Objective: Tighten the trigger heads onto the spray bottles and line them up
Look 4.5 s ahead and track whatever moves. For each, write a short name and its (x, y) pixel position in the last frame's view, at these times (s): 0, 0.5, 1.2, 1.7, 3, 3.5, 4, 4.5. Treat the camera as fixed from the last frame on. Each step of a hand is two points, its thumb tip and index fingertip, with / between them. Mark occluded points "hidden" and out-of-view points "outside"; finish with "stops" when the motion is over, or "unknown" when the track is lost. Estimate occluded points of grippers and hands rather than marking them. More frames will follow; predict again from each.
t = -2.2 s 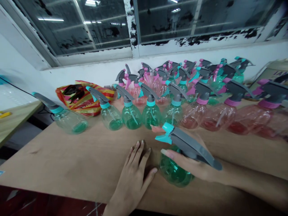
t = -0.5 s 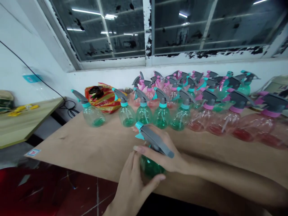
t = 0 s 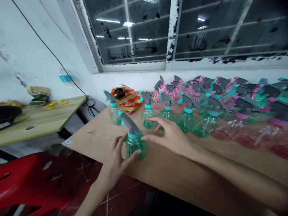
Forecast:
green spray bottle with grey trigger: (135, 140) (129, 119) (131, 113) (131, 109) stops
pale green spray bottle with grey trigger: (149, 113) (149, 113) (148, 113) (150, 127) (220, 155) (216, 147) stops
left hand: (137, 149)/(131, 135) (130, 124)/(124, 117) (133, 117)/(126, 112) (143, 138)/(136, 124) (182, 161)/(178, 145) (180, 162)/(179, 145) stops
right hand: (144, 139)/(147, 121) (147, 117)/(152, 105) (143, 114)/(149, 105) (144, 130)/(152, 117) (206, 141)/(200, 134) (203, 136)/(207, 138) (202, 140)/(197, 135) (201, 142)/(194, 131)

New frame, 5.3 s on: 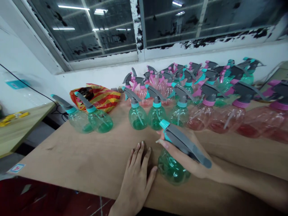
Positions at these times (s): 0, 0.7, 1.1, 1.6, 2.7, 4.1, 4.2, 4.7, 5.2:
right hand: (163, 142)/(161, 145) (163, 144)/(160, 139) (160, 147)/(155, 135) (160, 148)/(160, 147) (161, 147)/(154, 137) (161, 147)/(155, 138) (160, 147)/(154, 137) (159, 150)/(157, 144) unknown

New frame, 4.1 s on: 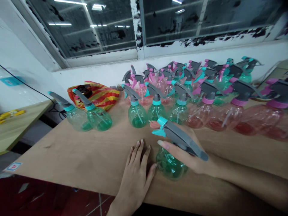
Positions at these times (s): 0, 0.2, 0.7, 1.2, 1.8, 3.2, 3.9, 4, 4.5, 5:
pale green spray bottle with grey trigger: (174, 152) (174, 152) (175, 153) (169, 154) (164, 155) (116, 115) (115, 112) stops
green spray bottle with grey trigger: (136, 110) (136, 110) (136, 110) (136, 110) (136, 110) (136, 110) (136, 110) (136, 110) (135, 114) (149, 153)
left hand: (153, 164)/(150, 147) (153, 165)/(151, 147) (153, 164)/(150, 147) (155, 165)/(151, 148) (134, 173)/(135, 154) (113, 176)/(114, 157) (114, 175)/(113, 155) (118, 176)/(118, 155) (130, 173)/(132, 154) (152, 176)/(136, 143)
right hand: (161, 144)/(155, 136) (160, 144)/(154, 134) (159, 147)/(157, 141) unknown

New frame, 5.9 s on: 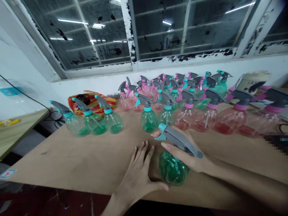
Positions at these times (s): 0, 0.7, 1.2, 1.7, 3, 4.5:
green spray bottle with grey trigger: (176, 157) (162, 141) (161, 139) stops
left hand: (169, 192)/(155, 147) (161, 175)/(153, 149) (159, 173)/(153, 148) (159, 173)/(153, 149) (158, 172)/(153, 147) (157, 171)/(152, 147)
right hand: (163, 145)/(157, 138) (153, 135)/(150, 130) (154, 134)/(148, 126) (153, 134)/(149, 129) (155, 133)/(150, 127) (154, 130)/(155, 131)

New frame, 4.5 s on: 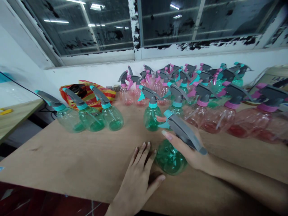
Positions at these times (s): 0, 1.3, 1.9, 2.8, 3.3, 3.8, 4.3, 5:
green spray bottle with grey trigger: (175, 146) (177, 149) (176, 148) (177, 151) (177, 153) (133, 126) (132, 114) (132, 112)
left hand: (161, 176)/(157, 149) (160, 175)/(157, 150) (161, 175)/(156, 149) (161, 175)/(156, 151) (155, 184)/(150, 159) (130, 192)/(129, 165) (130, 183)/(130, 159) (139, 172)/(139, 151)
right hand: (163, 133)/(164, 134) (163, 140)/(158, 131) (162, 139)/(156, 130) unknown

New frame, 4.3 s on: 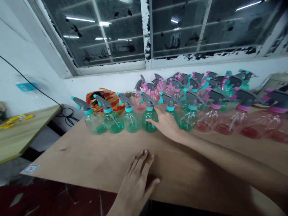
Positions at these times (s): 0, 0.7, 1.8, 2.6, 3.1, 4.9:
green spray bottle with grey trigger: (170, 114) (170, 114) (205, 153) (216, 146) (212, 142) hidden
left hand: (155, 178)/(153, 156) (161, 169)/(159, 149) (205, 172)/(189, 147) (191, 173)/(183, 150) (190, 173)/(183, 150) (192, 173)/(185, 150)
right hand: (148, 119)/(153, 107) (175, 114)/(178, 109) (207, 156)/(204, 136) (201, 130)/(194, 126) (197, 128)/(192, 126) unknown

